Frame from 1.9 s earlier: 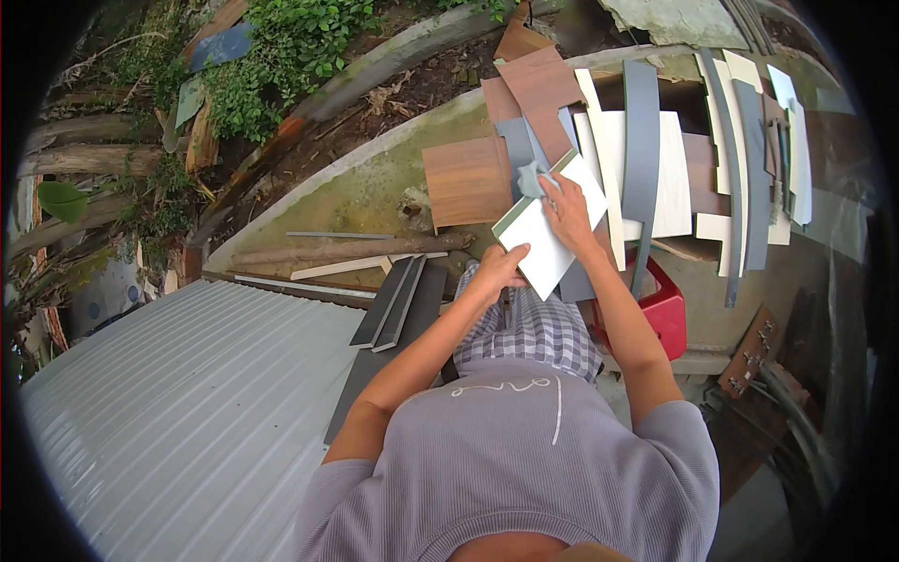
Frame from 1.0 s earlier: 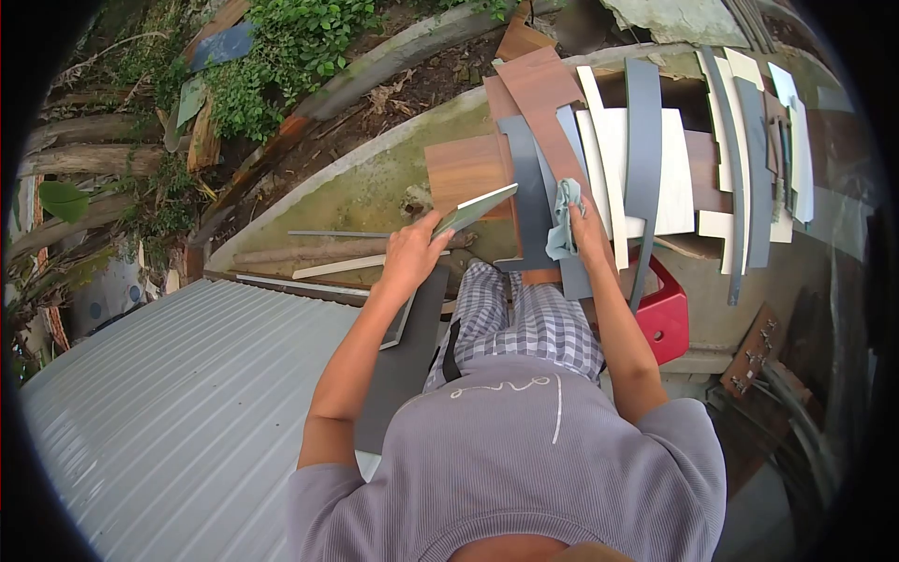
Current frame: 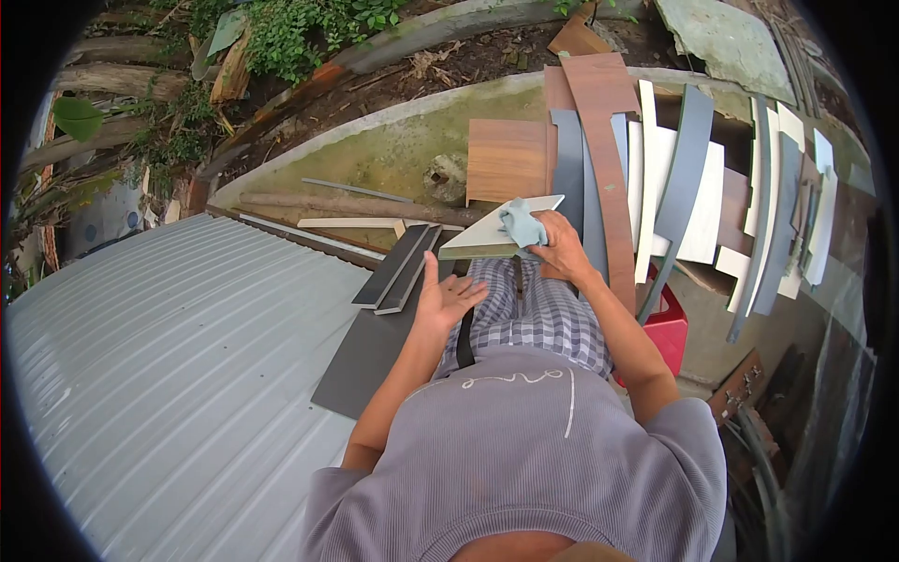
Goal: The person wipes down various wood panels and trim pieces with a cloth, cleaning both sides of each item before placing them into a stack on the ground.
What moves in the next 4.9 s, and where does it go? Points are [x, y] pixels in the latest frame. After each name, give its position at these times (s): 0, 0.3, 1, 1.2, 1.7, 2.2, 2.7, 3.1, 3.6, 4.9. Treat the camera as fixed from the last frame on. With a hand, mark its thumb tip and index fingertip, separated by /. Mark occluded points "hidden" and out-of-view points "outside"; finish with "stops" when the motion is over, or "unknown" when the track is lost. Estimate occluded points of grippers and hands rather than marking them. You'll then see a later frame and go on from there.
white rectangular panel: [499, 230] [502, 234] [475, 213] [490, 212] [483, 226] [468, 247] [430, 261] [366, 251] [385, 243] [395, 241]
light blue-gray cloth: [521, 225] [527, 248] [575, 219] [490, 245] [461, 232] [527, 144] [526, 176] [504, 225] [483, 250] [461, 235]
left hand: [429, 253]/[445, 271] [483, 245]/[485, 240] [466, 248]/[467, 239] [475, 255]/[475, 241] [465, 271]/[464, 255] [437, 285]/[446, 270] [387, 284]/[402, 273] [349, 269]/[355, 266] [374, 248]/[376, 254] [289, 243]/[309, 213]
right hand: [530, 246]/[532, 222] [547, 264]/[538, 238] [590, 242]/[590, 208] [507, 269]/[506, 237] [469, 252]/[462, 230] [527, 155]/[542, 167] [523, 188]/[535, 194] [516, 219]/[517, 234] [492, 252]/[506, 270] [468, 244]/[486, 254]

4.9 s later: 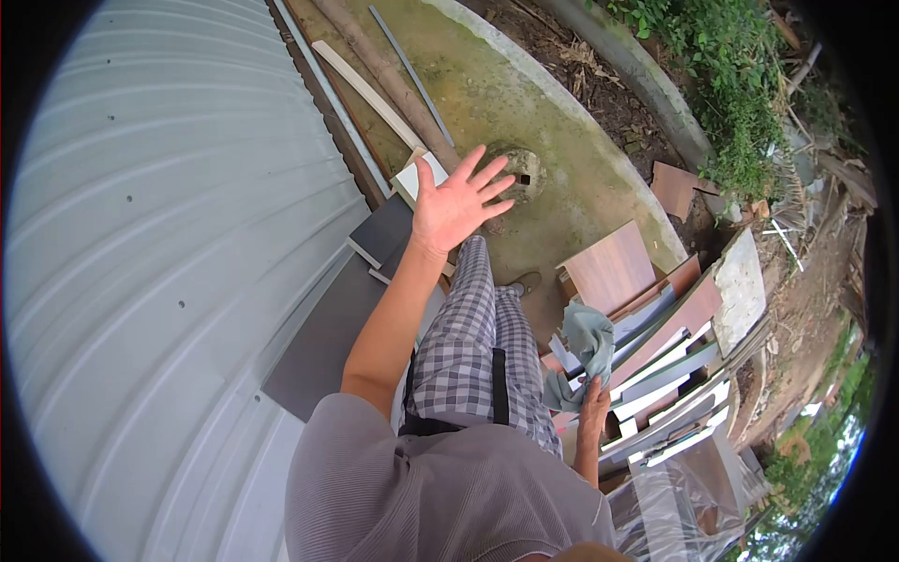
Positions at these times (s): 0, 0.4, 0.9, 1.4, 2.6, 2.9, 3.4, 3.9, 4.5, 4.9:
light blue-gray cloth: [584, 347] [580, 373] [470, 408] hidden hidden hidden [601, 379] [607, 379] [609, 379] [603, 386]
left hand: [419, 157]/[482, 148] [440, 229]/[588, 220] unknown
right hand: [599, 377]/[589, 381] [595, 388]/[638, 362] [542, 452]/[565, 421] [555, 466]/[586, 441] [550, 458]/[591, 431] [548, 461]/[587, 433] [615, 414]/[626, 396] [588, 410]/[598, 410] [579, 408]/[605, 414] [601, 417]/[604, 416]

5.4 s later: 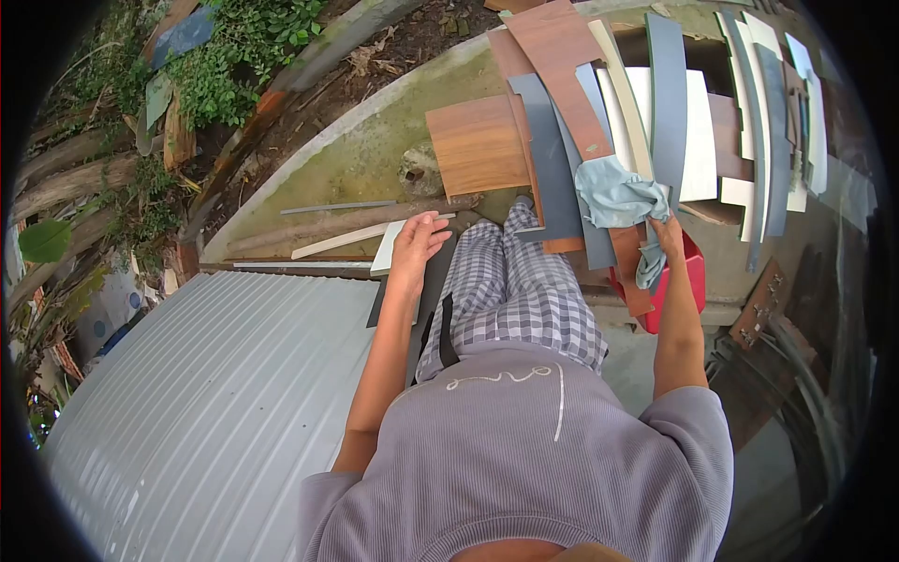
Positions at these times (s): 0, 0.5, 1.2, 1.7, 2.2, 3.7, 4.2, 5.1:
light blue-gray cloth: [621, 198] [601, 214] [545, 190] [527, 203] [558, 121] [581, 86] [529, 149] [403, 212]
narrow white strip with green edge: [629, 115] [617, 151] [559, 147] [565, 140] [565, 152] [521, 193] [456, 199] [442, 170]
left hand: [428, 217]/[437, 214] [508, 196]/[519, 201] [508, 233]/[512, 227] [494, 221]/[508, 222] [499, 229]/[511, 230] [451, 307]/[433, 278] [427, 301]/[431, 272] [402, 308]/[409, 293]
right hand: [649, 216]/[657, 207] [635, 229]/[606, 230] [589, 205]/[585, 187] [560, 204]/[550, 180] [565, 126]/[579, 107] [592, 80]/[615, 88] [532, 134]/[520, 127] [404, 205]/[408, 195]

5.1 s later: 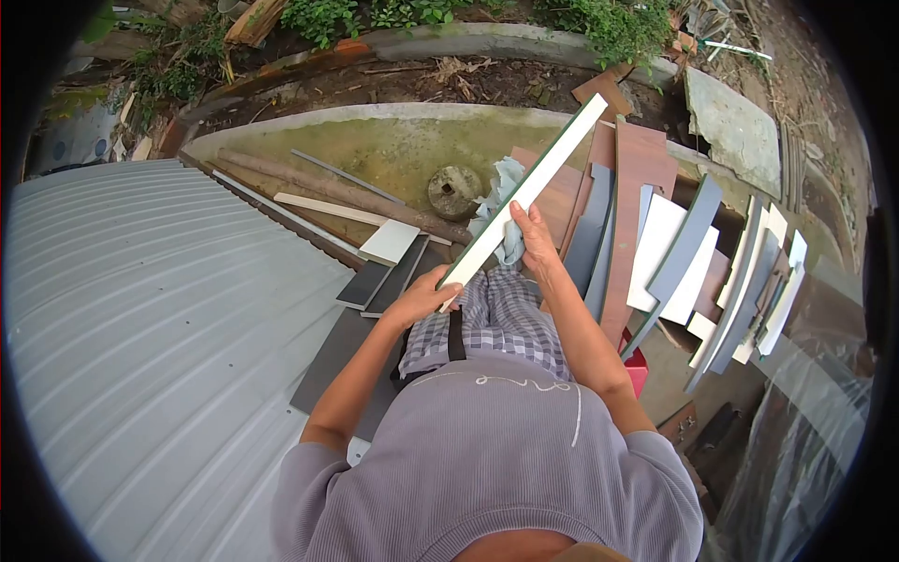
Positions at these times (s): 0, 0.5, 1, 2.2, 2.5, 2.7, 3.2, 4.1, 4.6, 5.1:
light blue-gray cloth: [501, 208] [484, 258] [531, 257] [528, 266] [555, 287] [570, 302] [640, 338] [639, 333] [653, 346] [662, 306]
narrow white strip with green edge: [525, 197] [478, 217] [404, 262] [395, 263] [400, 257] stops
gray notched board with green edges: [676, 264] [676, 264] [676, 264] [676, 264] [676, 264] [676, 264] [676, 264] [679, 269] [687, 283] [688, 272]
left hand: [463, 285]/[463, 277] [433, 270]/[438, 275] [382, 279]/[385, 289] [360, 284]/[359, 289] [373, 248]/[372, 254] [388, 229]/[388, 235] [403, 246]/[399, 248] [479, 272]/[470, 270] [477, 269]/[471, 267] [603, 314]/[597, 307]
right hand: [514, 203]/[509, 197] [490, 240]/[486, 238] [545, 246]/[543, 246] [538, 261]/[540, 264] [568, 296]/[570, 296] [593, 319]/[596, 317] [661, 353]/[664, 357] [637, 346]/[648, 344] [656, 357]/[663, 349] [672, 307]/[653, 301]

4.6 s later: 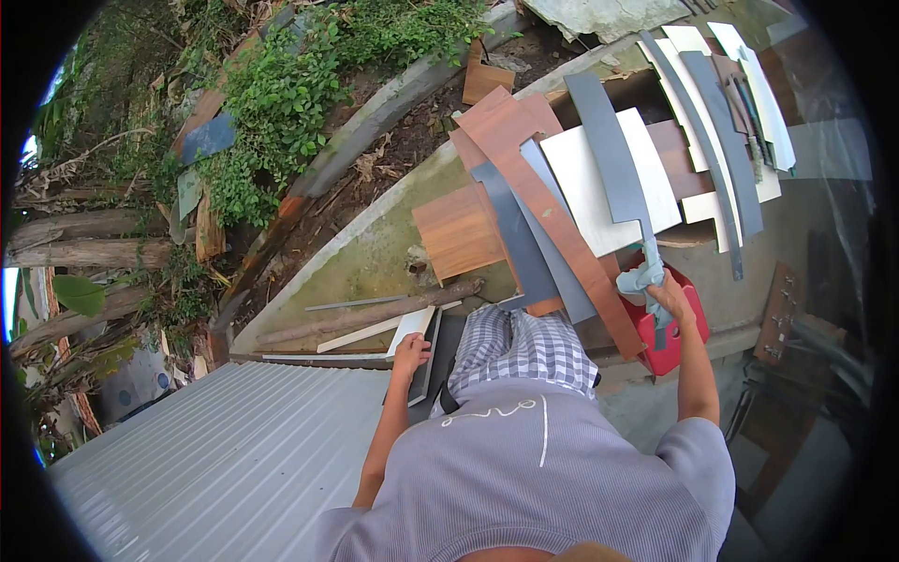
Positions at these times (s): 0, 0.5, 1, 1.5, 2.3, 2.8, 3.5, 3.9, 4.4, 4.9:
light blue-gray cloth: [643, 278] [562, 262] [498, 266] [494, 293] [488, 240] [427, 303] [557, 237] [517, 199] [579, 197] [567, 215]
gray notched board with green edges: [627, 192] [576, 202] [514, 219] [513, 226] [487, 232] [416, 288] [423, 291] [447, 279] [448, 277] [431, 248]
left hand: [421, 336]/[423, 334] [478, 326]/[488, 316] [474, 337]/[487, 338] [473, 340]/[484, 342] [397, 358]/[409, 353] [245, 383]/[256, 349] [261, 369]/[267, 351] [267, 367]/[271, 349] [267, 370]/[258, 337] [242, 360]/[260, 291]
right hand: [651, 287]/[659, 271] [565, 257]/[558, 261] [506, 264]/[498, 265] [483, 296]/[484, 298] [487, 224]/[481, 221] [427, 280]/[408, 278] [566, 245]/[568, 216] [520, 212]/[518, 188] [583, 187]/[590, 179] [584, 200]/[583, 193]

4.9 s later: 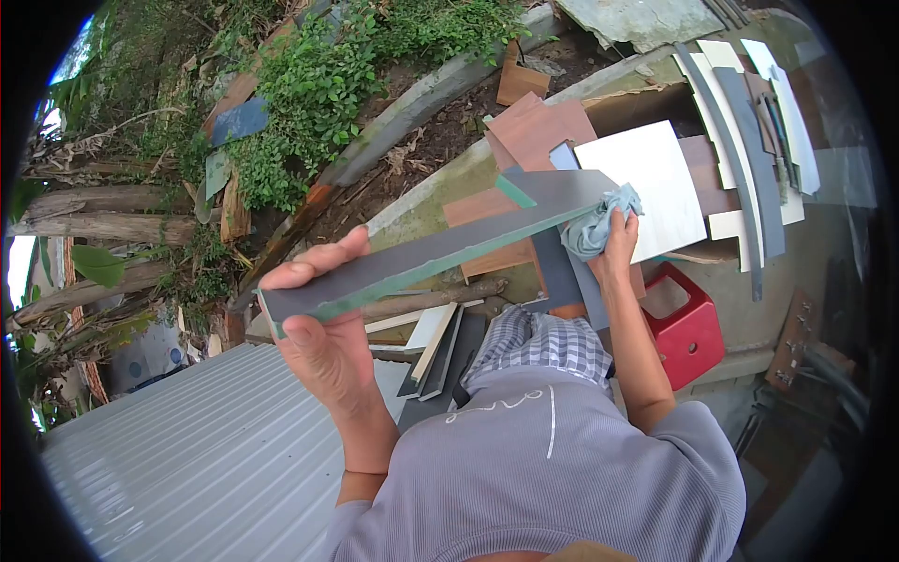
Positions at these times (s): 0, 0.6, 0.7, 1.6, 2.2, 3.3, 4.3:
light blue-gray cloth: [598, 222] [565, 171] [595, 169] [633, 190] [643, 214] [585, 213] [528, 265]
gray notched board with green edges: [469, 243] [479, 207] [480, 203] [559, 240] [567, 270] [346, 366] [344, 357]
right hand: [616, 208]/[615, 201] [579, 201]/[587, 185] [604, 190]/[611, 176] [648, 181]/[643, 174] [644, 188]/[645, 188] [611, 208]/[617, 190] [528, 248]/[543, 225]

